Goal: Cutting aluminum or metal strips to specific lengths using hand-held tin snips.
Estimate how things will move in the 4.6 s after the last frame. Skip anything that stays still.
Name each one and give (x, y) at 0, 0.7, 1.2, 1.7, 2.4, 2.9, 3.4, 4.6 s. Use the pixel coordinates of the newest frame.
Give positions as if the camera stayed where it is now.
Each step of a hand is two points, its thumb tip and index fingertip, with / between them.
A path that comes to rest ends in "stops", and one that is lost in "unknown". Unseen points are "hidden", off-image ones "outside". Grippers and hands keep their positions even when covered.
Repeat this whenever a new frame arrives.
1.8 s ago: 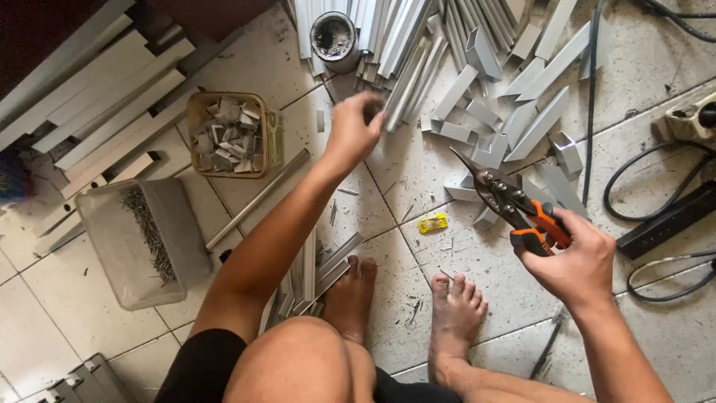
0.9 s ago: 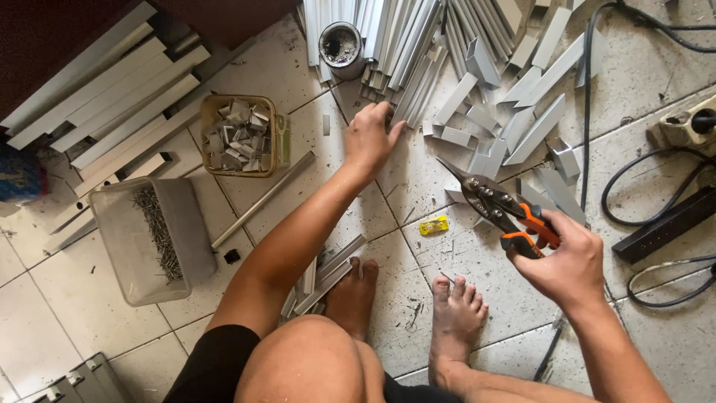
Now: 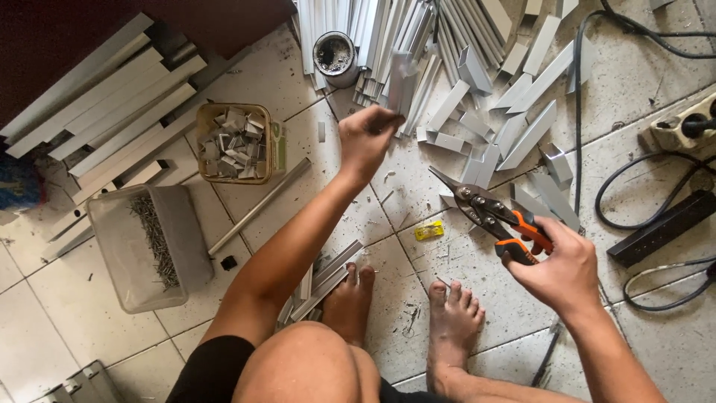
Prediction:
orange-handled tin snips: (491, 215) (501, 210) (487, 196) (481, 200) (473, 193) (474, 194) (505, 181) (511, 218)
short aluminum strip: (399, 87) (395, 129) (399, 197) (396, 201) (391, 195) (390, 197) (359, 216) hidden
left hand: (401, 120)/(400, 120) (405, 170)/(404, 158) (400, 230)/(401, 223) (396, 236)/(398, 225) (392, 232)/(390, 224) (390, 231)/(389, 226) (352, 247)/(353, 241) (386, 117)/(398, 113)
right hand: (511, 254)/(524, 220) (519, 247)/(535, 210) (500, 226)/(538, 185) (497, 223)/(534, 193) (490, 227)/(528, 185) (490, 228)/(528, 186) (503, 216)/(528, 203) (523, 257)/(542, 225)

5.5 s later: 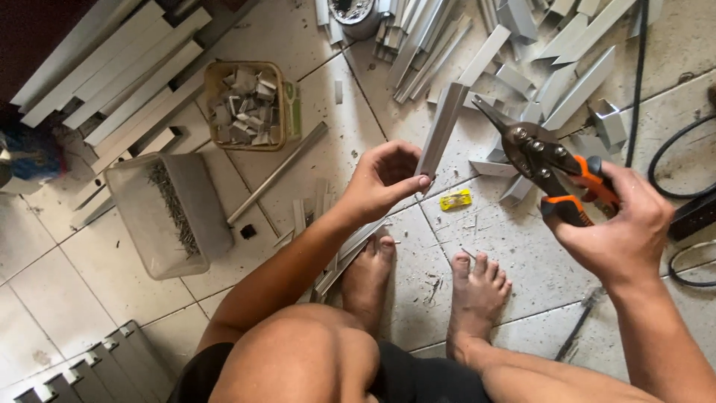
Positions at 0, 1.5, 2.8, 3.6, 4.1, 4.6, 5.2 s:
orange-handled tin snips: (541, 160) (505, 174) (497, 172) (491, 220) (616, 264) (657, 240) outside
short aluminum strip: (441, 134) (382, 163) (397, 170) (333, 237) hidden hidden hidden
short aluminum strip: hidden hidden hidden hidden (437, 59) (436, 106) (521, 119)
left hand: (430, 183)/(425, 165) (380, 167)/(399, 148) (386, 193)/(408, 205) (339, 234)/(329, 223) (398, 96)/(398, 105) (404, 121)/(409, 116) (473, 209)/(487, 197)
right hand: (557, 207)/(587, 163) (530, 211)/(555, 170) (506, 201)/(546, 165) (509, 251)/(519, 221) (580, 296)/(632, 274) outside outside

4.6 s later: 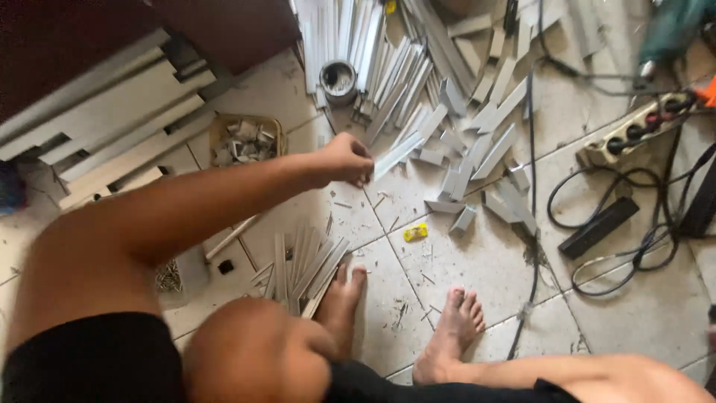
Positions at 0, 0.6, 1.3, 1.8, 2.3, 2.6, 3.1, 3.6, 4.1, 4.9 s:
orange-handled tin snips: (548, 246) (590, 186) (585, 209) (630, 206) (573, 204) (533, 202) (535, 185) (518, 195) (517, 202) (515, 218)
short aluminum strip: (397, 157) (460, 158) (449, 185) (421, 195) (288, 273) (288, 273) (288, 273) hidden hidden hidden
short aluminum strip: (384, 114) (384, 114) (384, 114) (384, 114) (384, 114) (384, 114) (392, 127) (399, 177) (392, 184) (395, 198)
left hand: (373, 167)/(376, 164) (436, 215)/(444, 206) (418, 227)/(422, 224) (381, 242)/(387, 238) (302, 260)/(299, 256) (379, 134)/(357, 132) (383, 160)/(388, 158) (395, 211)/(396, 201) (391, 211)/(387, 206) (392, 217)/(390, 213)
right hand: (606, 270)/(678, 226) (572, 224)/(676, 184) (587, 249)/(664, 219) (646, 234)/(647, 219) unknown

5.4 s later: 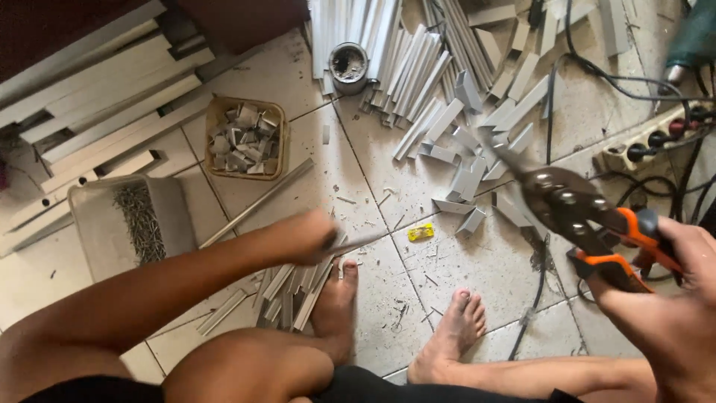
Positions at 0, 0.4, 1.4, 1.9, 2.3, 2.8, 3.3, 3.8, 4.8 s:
orange-handled tin snips: (573, 210) (572, 213) (507, 195) (498, 199) (492, 199) (490, 200) (519, 178) (533, 172) (543, 174)
short aluminum strip: (356, 243) (288, 267) (288, 267) (288, 267) (288, 267) (288, 267) (288, 267) hidden hidden
longer aluminum angle strip: hidden hidden (422, 62) (397, 75) (395, 54) (391, 43) (449, 82) (461, 147) (450, 145)
small aluminum angle piece: hidden hidden hidden hidden (381, 74) (364, 66) stops
left hand: (328, 253)/(324, 257) (348, 233)/(343, 227) (391, 99)/(392, 103) (358, 106)/(361, 100) (366, 52)/(370, 38) (357, 35)/(351, 40) (372, 128)/(386, 116) (410, 209)/(436, 190) (415, 234)/(413, 228)
right hand: (589, 258)/(636, 224) (579, 264)/(625, 223) (526, 244)/(555, 207) (521, 248)/(552, 213) (515, 250)/(545, 212) (512, 250)/(541, 212) (533, 233)/(583, 183) (551, 225)/(630, 181) (550, 222)/(626, 188)

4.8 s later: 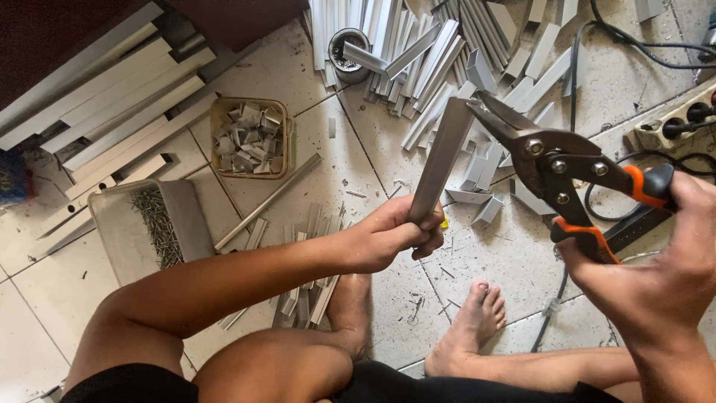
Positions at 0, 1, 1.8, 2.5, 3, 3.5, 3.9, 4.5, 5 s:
orange-handled tin snips: (562, 168) (544, 195) (526, 229) (644, 178) (608, 175) (611, 179) (601, 179) (597, 185) (560, 190)
longer aluminum angle strip: (440, 160) (433, 191) (304, 295) (267, 296) stops
grooved aluminum strip: hidden hidden hidden hidden hidden (428, 77) (428, 75) (439, 101) (402, 107)
left hand: (421, 236)/(418, 231) (418, 250)/(413, 246) (296, 316)/(290, 317) (388, 121)/(424, 101) (403, 130)/(407, 127) (406, 101)/(407, 107) (400, 102)/(414, 110) (421, 155)/(420, 150) (406, 172)/(407, 156)
right hand: (569, 219)/(657, 182) (563, 242)/(607, 207) (555, 278)/(595, 231) (597, 249)/(647, 218) (586, 242)/(645, 201) (591, 246)/(646, 199) (589, 251)/(650, 202) (579, 258)/(636, 212) (555, 262)/(612, 216)

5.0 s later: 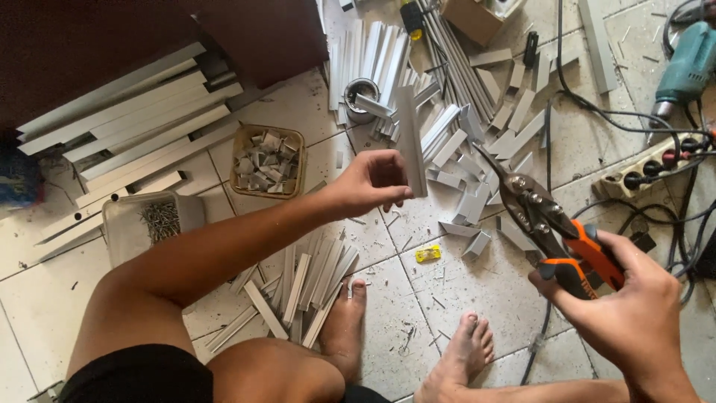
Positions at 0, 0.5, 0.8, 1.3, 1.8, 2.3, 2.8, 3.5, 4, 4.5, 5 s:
orange-handled tin snips: (539, 217) (525, 227) (516, 240) (493, 247) (493, 247) (511, 233) (490, 253) (521, 253) (558, 201) stops
grooved aluminum strip: (411, 141) (374, 183) (367, 179) (362, 175) (365, 174) (366, 173) (303, 299) (275, 307) hidden hidden hidden
flat-sided aluminum angle strip: (423, 96) (423, 96) (423, 96) (423, 96) (423, 96) (423, 96) (423, 96) (423, 96) (425, 95) (439, 108) (458, 141)
left hand: (410, 195)/(412, 182) (410, 219)/(412, 210) (409, 213)/(412, 202) (411, 204)/(415, 192) (411, 206)/(417, 194) (409, 208)/(415, 199) (284, 318)/(294, 316) (323, 271)/(318, 269) (414, 97)/(414, 96) (433, 119)/(429, 116) (446, 162)/(457, 143)
right hand: (537, 279)/(582, 241) (523, 287)/(559, 249) (515, 310)/(536, 261) (500, 321)/(504, 276) (501, 322)/(503, 278) (501, 300)/(514, 293) (494, 312)/(508, 275) (517, 315)/(535, 267) (538, 268)/(562, 233) (542, 266)/(565, 235) (538, 265)/(579, 232)

